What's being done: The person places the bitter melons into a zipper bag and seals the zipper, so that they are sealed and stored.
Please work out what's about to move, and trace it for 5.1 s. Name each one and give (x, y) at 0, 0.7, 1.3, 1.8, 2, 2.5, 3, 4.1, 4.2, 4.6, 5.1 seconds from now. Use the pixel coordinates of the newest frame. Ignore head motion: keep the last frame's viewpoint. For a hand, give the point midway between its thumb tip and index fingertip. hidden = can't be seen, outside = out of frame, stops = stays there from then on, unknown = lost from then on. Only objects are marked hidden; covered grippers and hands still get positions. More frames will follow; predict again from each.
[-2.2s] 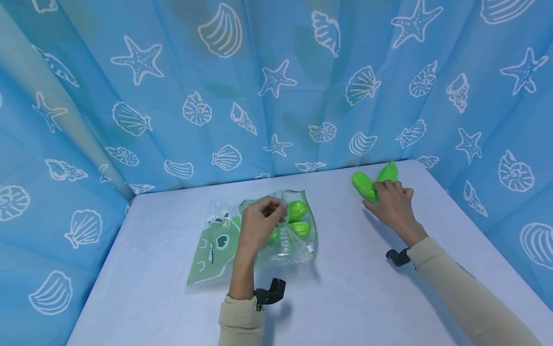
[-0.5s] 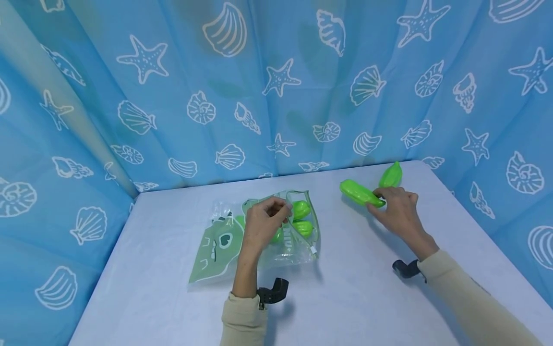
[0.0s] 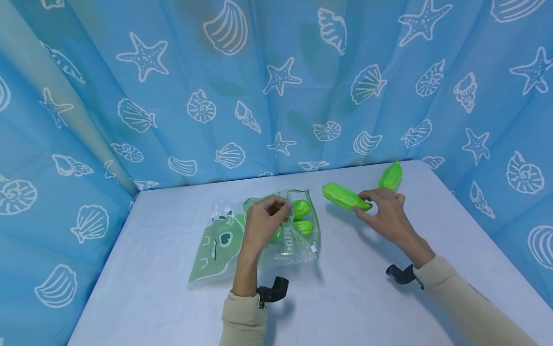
green bitter melon: (346, 198) (330, 204) (330, 204) (319, 212) (313, 214) (302, 216) (297, 217) hidden hidden hidden hidden
right hand: (358, 202) (343, 208) (343, 210) (333, 215) (325, 215) (308, 215) (298, 215) (373, 187) (381, 184) (392, 186) (394, 186)

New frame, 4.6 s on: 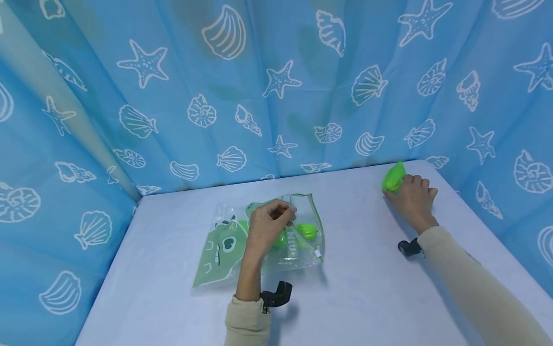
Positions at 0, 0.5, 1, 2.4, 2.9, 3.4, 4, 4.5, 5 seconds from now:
green bitter melon: (394, 177) (395, 176) (392, 178) (358, 193) (342, 208) (332, 214) (333, 209) (333, 212) (315, 216)
right hand: (396, 187) (398, 187) (398, 187) (372, 201) (360, 214) (350, 219) (353, 215) (354, 218) (332, 219)

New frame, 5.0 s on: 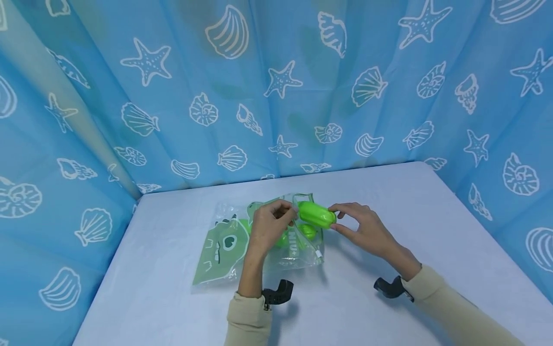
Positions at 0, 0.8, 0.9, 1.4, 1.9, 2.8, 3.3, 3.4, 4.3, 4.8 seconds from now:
clear zipper bag with green print: (258, 240) (257, 242) (257, 242) (258, 242) (257, 240) (262, 239) (262, 236) (263, 235) (271, 234) (279, 239)
green bitter melon: (316, 214) (302, 218) (302, 219) (301, 219) hidden hidden hidden hidden hidden hidden
left hand: (300, 208) (299, 209) (299, 209) (301, 209) (300, 208) (301, 208) (297, 202) (298, 203) (295, 201) (289, 204)
right hand: (332, 218) (309, 217) (308, 218) (303, 216) (300, 215) (327, 204) (329, 197) (329, 197) (324, 194) (325, 206)

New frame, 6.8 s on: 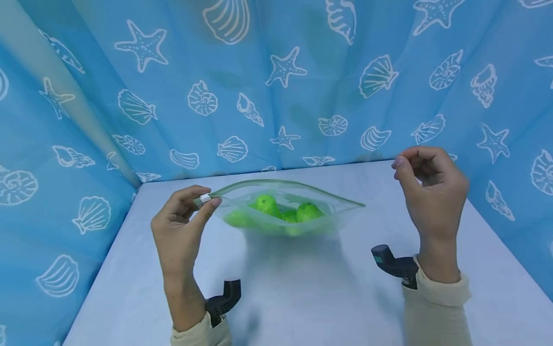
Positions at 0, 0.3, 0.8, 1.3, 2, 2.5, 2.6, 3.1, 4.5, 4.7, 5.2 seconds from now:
clear zipper bag with green print: (285, 211) (287, 213) (283, 226) stops
left hand: (222, 194) (229, 189) (232, 190) (233, 192) (229, 190) (227, 191) stops
right hand: (394, 159) (325, 180) (245, 191) (250, 193) (273, 193) (284, 195) (286, 195) (294, 198) (320, 204) (323, 203) (329, 206)

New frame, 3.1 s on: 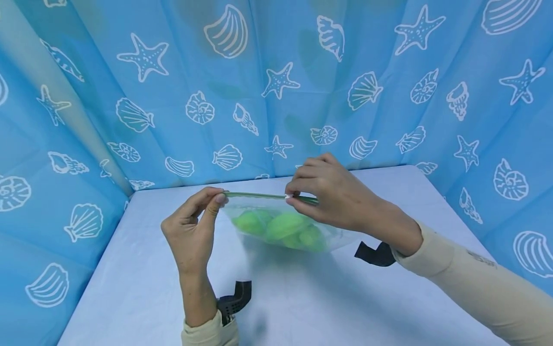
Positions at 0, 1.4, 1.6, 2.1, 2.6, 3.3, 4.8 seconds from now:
right hand: (292, 200) (315, 205) (318, 204) (324, 206) (328, 207) (334, 209) (345, 211)

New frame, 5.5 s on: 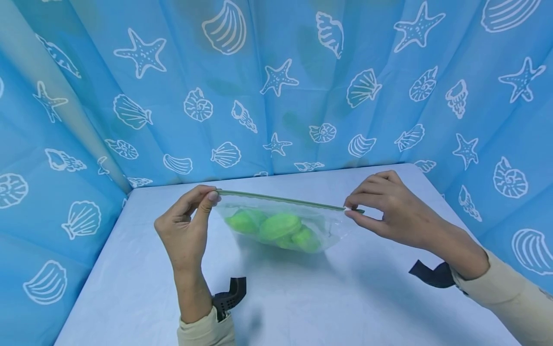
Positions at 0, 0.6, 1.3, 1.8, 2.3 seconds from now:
right hand: (348, 212) (351, 215) (357, 218) (359, 201) unknown

